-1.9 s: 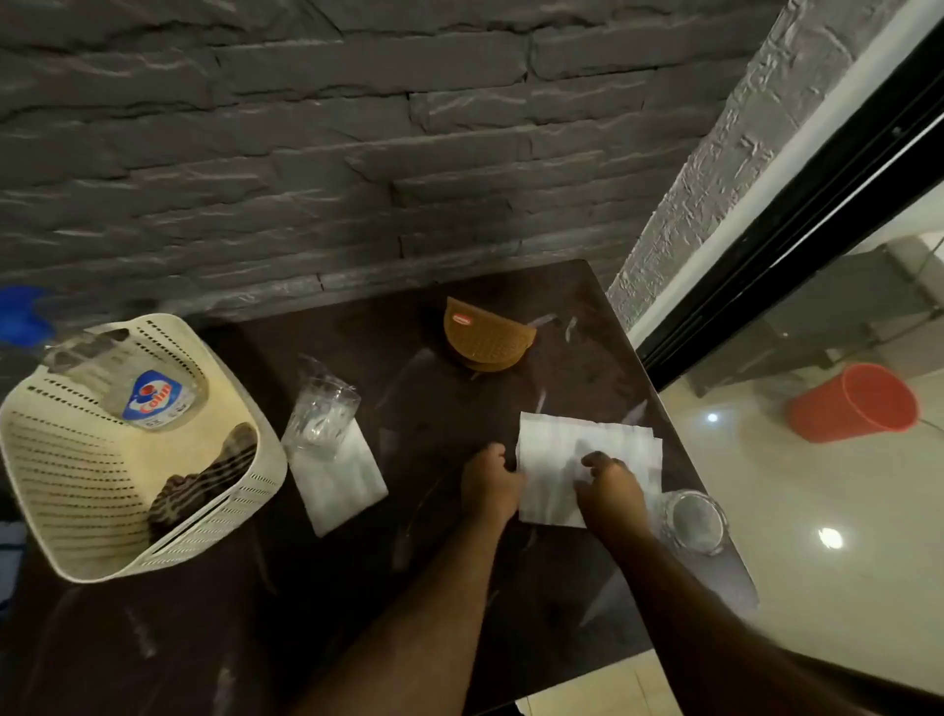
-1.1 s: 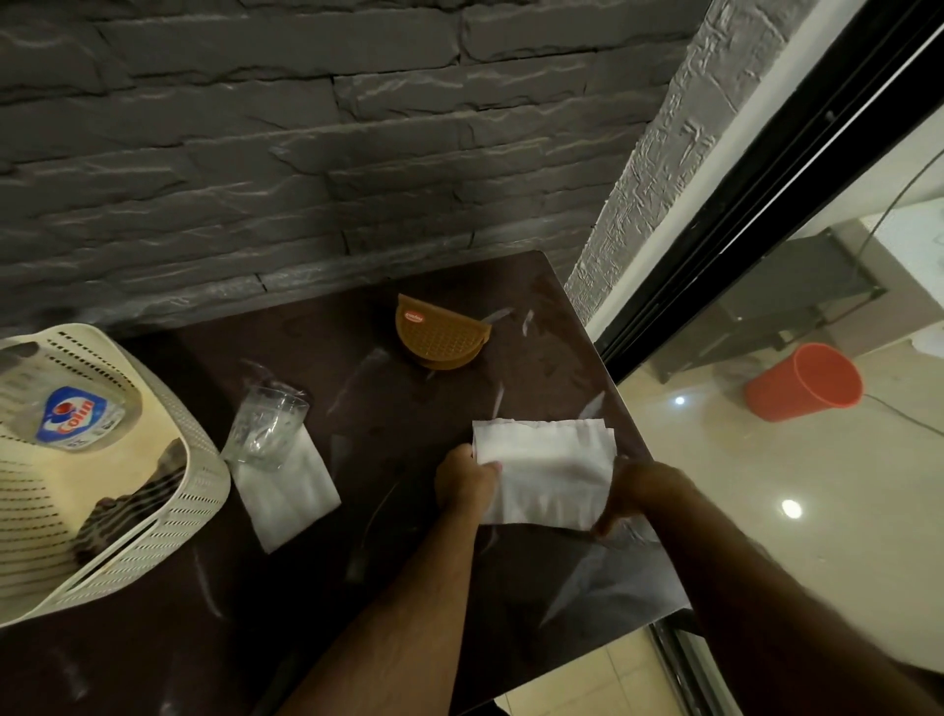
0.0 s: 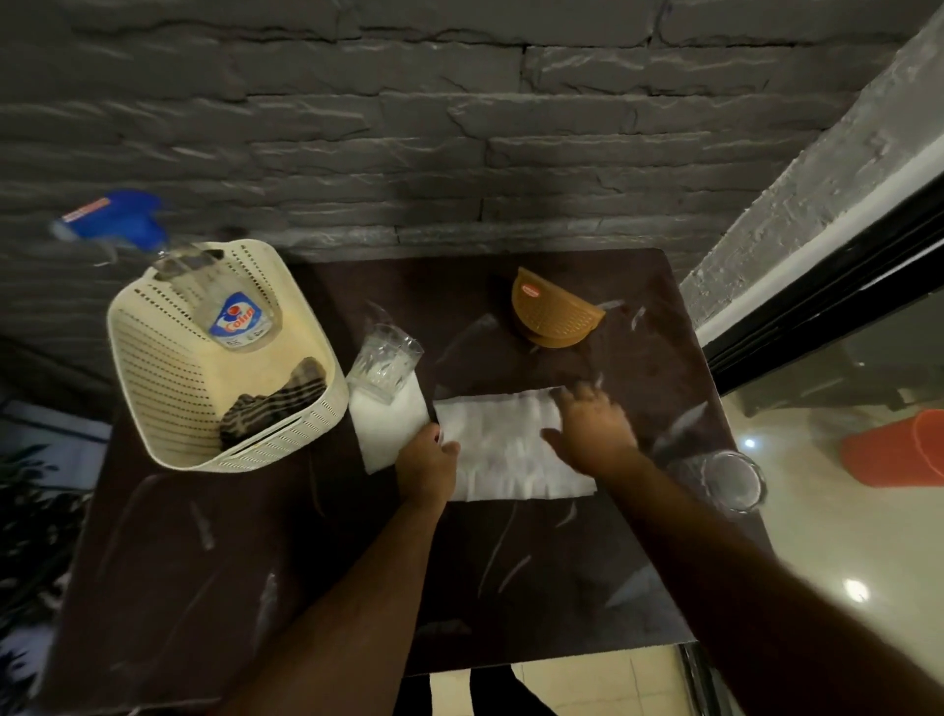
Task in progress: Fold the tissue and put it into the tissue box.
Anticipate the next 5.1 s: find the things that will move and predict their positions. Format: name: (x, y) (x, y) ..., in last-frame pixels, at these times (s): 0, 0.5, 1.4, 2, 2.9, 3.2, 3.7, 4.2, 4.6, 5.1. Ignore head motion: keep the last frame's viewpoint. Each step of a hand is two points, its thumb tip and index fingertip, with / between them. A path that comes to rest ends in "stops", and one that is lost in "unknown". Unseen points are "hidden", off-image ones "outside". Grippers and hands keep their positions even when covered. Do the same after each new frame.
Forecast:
large white tissue: (512, 444) (488, 456) (474, 481) (474, 481) (474, 481) (474, 481) (489, 496) (490, 489) (476, 491) (480, 489)
small folded white tissue: (389, 421) (389, 421) (389, 421) (389, 421) (382, 419) (393, 383) (520, 436) (533, 457) (529, 450) (521, 458)
clear drinking glass: (383, 363) (383, 363) (383, 363) (396, 314) (413, 310) stops
left hand: (451, 443)/(440, 441) (438, 476)/(416, 450) (452, 477)/(424, 421) (447, 480)/(424, 420) (452, 512)/(443, 494) (459, 511)/(452, 484) (451, 488)/(422, 480) (441, 483)/(428, 477) (447, 485)/(422, 475) (447, 486)/(422, 461)
right hand: (530, 437)/(542, 392) (466, 474)/(480, 421) (400, 361)/(419, 347) (389, 318)/(399, 315) (404, 417)/(427, 402) (404, 381)/(407, 379) (540, 433)/(540, 433) (520, 493)/(522, 472) (508, 481)/(512, 469) (490, 495)/(496, 479)

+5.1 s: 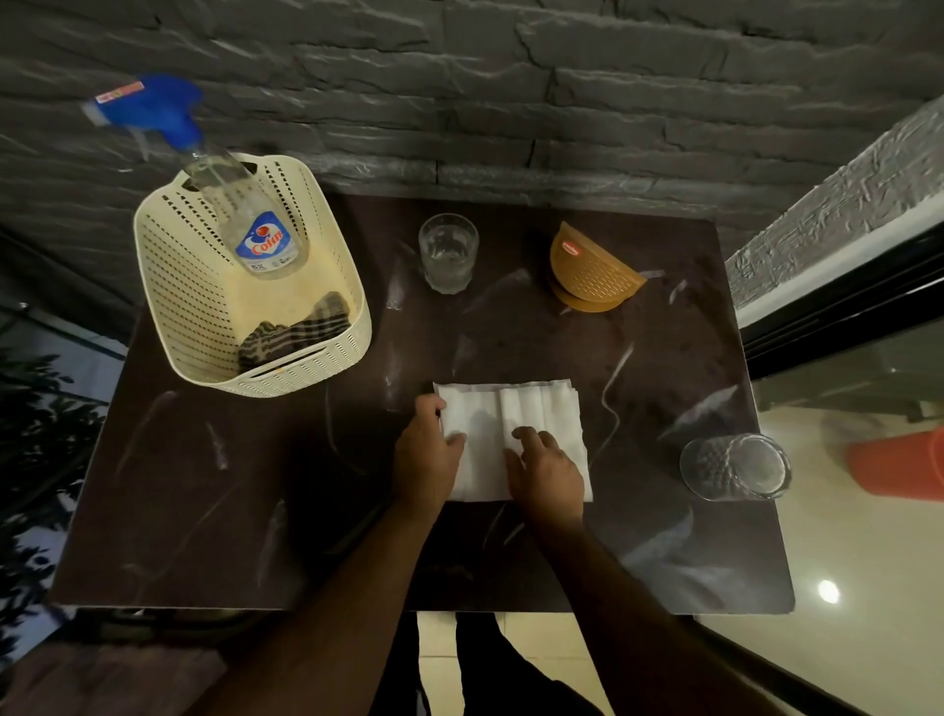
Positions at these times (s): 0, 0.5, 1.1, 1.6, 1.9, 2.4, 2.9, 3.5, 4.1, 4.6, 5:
large white tissue: (501, 441) (547, 431) (548, 442) (537, 439) (534, 441) (547, 445) (547, 445) (547, 445) (546, 444) (544, 450) (510, 373)
brown semicircular tissue holder: (593, 270) (593, 270) (593, 270) (593, 270) (593, 270) (593, 270) (568, 272) (495, 326) stops
left hand: (465, 436)/(442, 408) (532, 433)/(525, 402) (519, 423)/(525, 397) (530, 467)/(529, 398) (528, 489)/(525, 396) (559, 453)/(548, 383) (503, 357)/(498, 321) (454, 348)/(460, 332) (526, 414)/(495, 378) (549, 410)/(544, 395) (486, 398)/(474, 327)
right hand: (508, 450)/(514, 435) (530, 442)/(519, 438) (574, 433)/(572, 426) (528, 459)/(545, 422) (524, 466)/(544, 426) (571, 371)/(582, 334) (574, 307)/(580, 272) (528, 312)/(511, 310) (568, 401)/(584, 402) (540, 432)/(539, 405) (528, 367)/(522, 350)

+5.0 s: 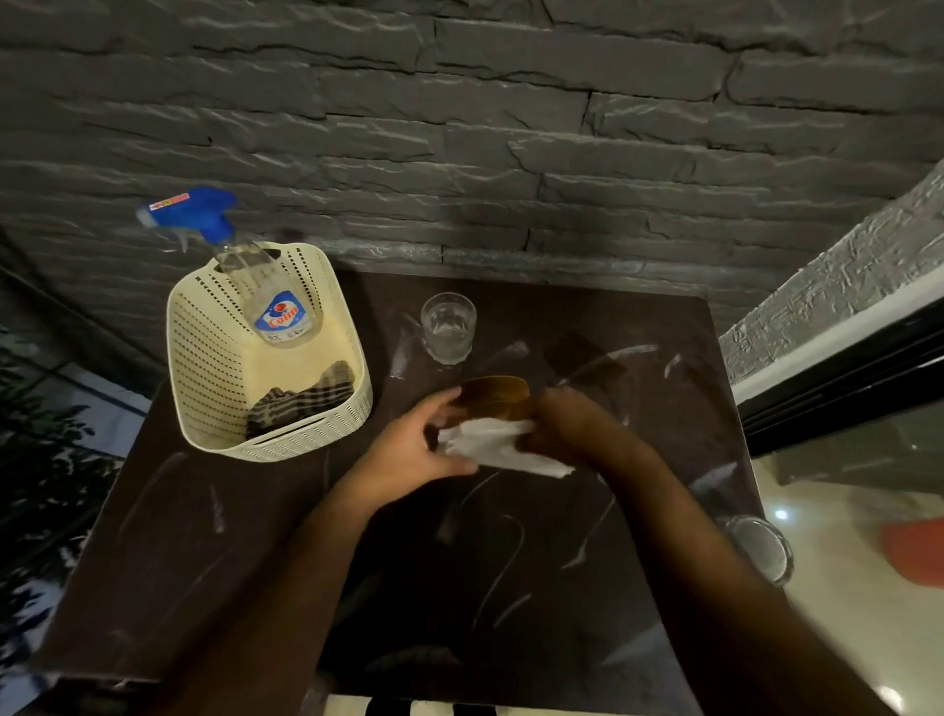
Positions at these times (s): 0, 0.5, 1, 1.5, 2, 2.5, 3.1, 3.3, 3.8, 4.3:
large white tissue: (501, 446) (480, 370) (487, 396) (483, 391) (484, 387) (478, 392) (479, 389) (480, 387) (489, 384) (490, 385)
left hand: (475, 471)/(467, 400) (456, 376)/(456, 366) (467, 413)/(472, 397) (458, 391)/(459, 378) (463, 386)/(462, 376) (453, 380)/(449, 378) (458, 395)/(457, 384) (448, 382)/(451, 370) (452, 392)/(457, 377) (454, 387)/(455, 373)
right hand: (517, 442)/(513, 424) (515, 359)/(512, 356) (514, 409)/(506, 391) (508, 384)/(503, 368) (507, 389)/(504, 378) (507, 380)/(512, 385) (507, 385)/(506, 380) (510, 372)/(505, 357) (530, 385)/(522, 367) (538, 379)/(534, 374)

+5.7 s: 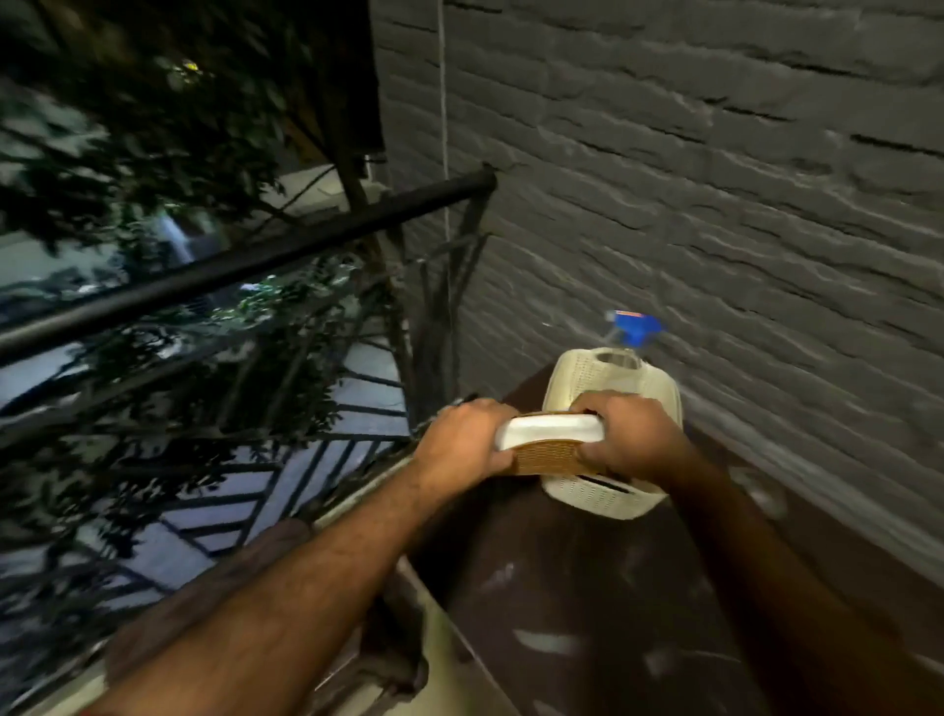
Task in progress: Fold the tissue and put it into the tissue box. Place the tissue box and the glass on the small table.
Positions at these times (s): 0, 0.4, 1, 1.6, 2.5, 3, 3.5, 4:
large white tissue: (550, 430) (218, 558) (178, 625) (171, 626) stops
brown semicircular tissue holder: (549, 455) (226, 577) (189, 637) stops
clear drinking glass: (758, 493) (758, 493) (758, 493) (758, 493) (747, 502) (728, 505) (745, 564) (742, 565)
left hand: (489, 462)/(495, 423) (170, 595)/(173, 560) (152, 662)/(150, 626) (353, 557)/(355, 526) (767, 539)/(769, 473) (750, 534)/(756, 475) (765, 604)/(781, 533) (768, 603)/(784, 535)
right hand: (557, 455)/(550, 422) (230, 560)/(239, 533) (210, 622)/(209, 594) (414, 523)/(423, 517) (861, 709)/(868, 699) outside outside outside

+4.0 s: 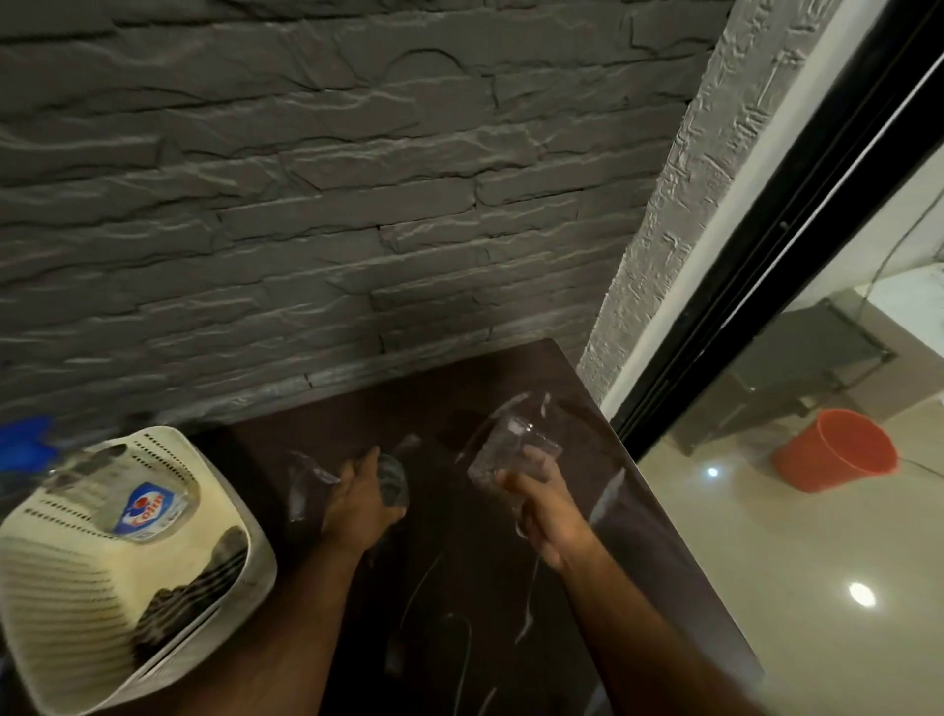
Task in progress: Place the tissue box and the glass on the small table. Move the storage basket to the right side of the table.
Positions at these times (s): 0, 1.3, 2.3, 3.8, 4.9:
clear drinking glass: (383, 486) outside outside hidden hidden
clear patterned drinking glass: (515, 458) outside outside hidden hidden
cream perforated storage basket: (133, 568) (133, 568) (133, 568) (133, 568) (164, 552)
clear spray bottle with blue trigger: (112, 490) (112, 490) (112, 490) (112, 490) (85, 492)
left hand: (405, 512)/(373, 448) outside outside outside (54, 652)/(44, 633)
right hand: (493, 484)/(511, 455) outside outside (340, 629)/(346, 618) (243, 546)/(253, 523)

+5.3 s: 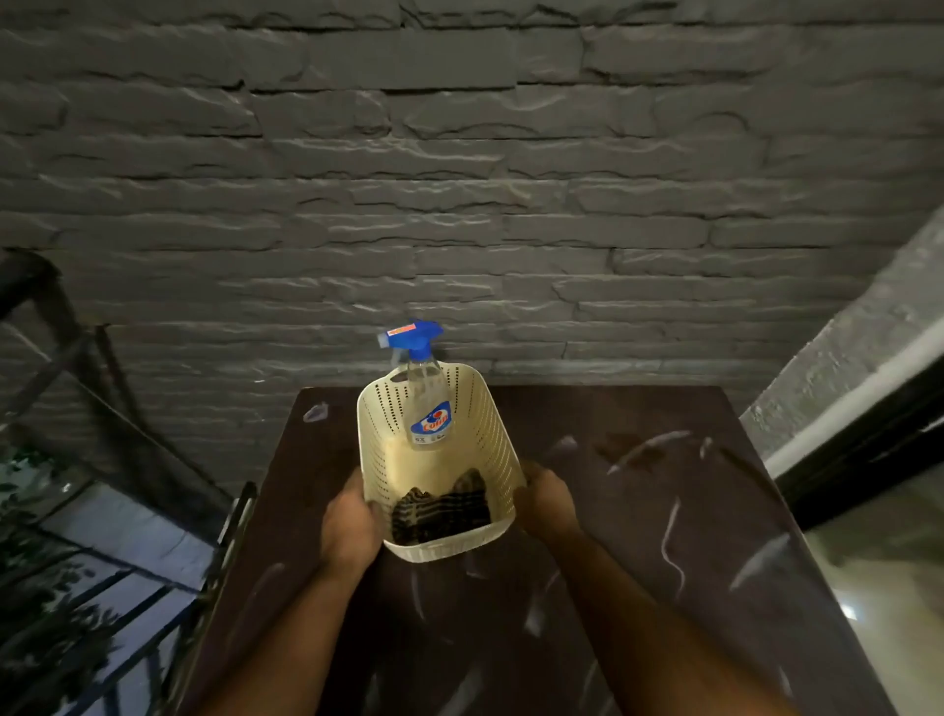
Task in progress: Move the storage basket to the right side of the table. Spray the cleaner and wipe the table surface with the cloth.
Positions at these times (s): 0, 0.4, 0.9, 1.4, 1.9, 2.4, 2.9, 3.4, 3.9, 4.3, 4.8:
cream perforated storage basket: (438, 462) (641, 489) (755, 554) (744, 551) (723, 523) stops
clear spray bottle with blue trigger: (425, 390) (657, 415) (807, 491) (812, 494) (815, 492) (827, 497) (763, 474) (787, 377) (446, 534) (405, 501) (429, 479)
dark striped cloth: (440, 511) (669, 552) (818, 640) (829, 641) (753, 616) (788, 567) (672, 580) (481, 559) (324, 573) (265, 583) (295, 615)
left hand: (372, 503)/(375, 473) (586, 526)/(581, 483) (716, 589)/(708, 541) (744, 553)/(710, 506) (721, 541)/(700, 509) (728, 483)/(761, 505) (617, 504)/(658, 523) (455, 496)/(474, 510) (327, 514)/(348, 543) (269, 525)/(298, 557) (292, 551)/(316, 573)
right hand: (521, 493)/(505, 480) (760, 539)/(735, 522) (916, 634)/(890, 616) (853, 561)/(846, 534) (754, 617)/(745, 580) (832, 461)/(828, 488) (764, 465)/(768, 448) (798, 315)/(802, 313) (396, 481)/(404, 467) (340, 453)/(348, 430) (364, 426)/(375, 416)

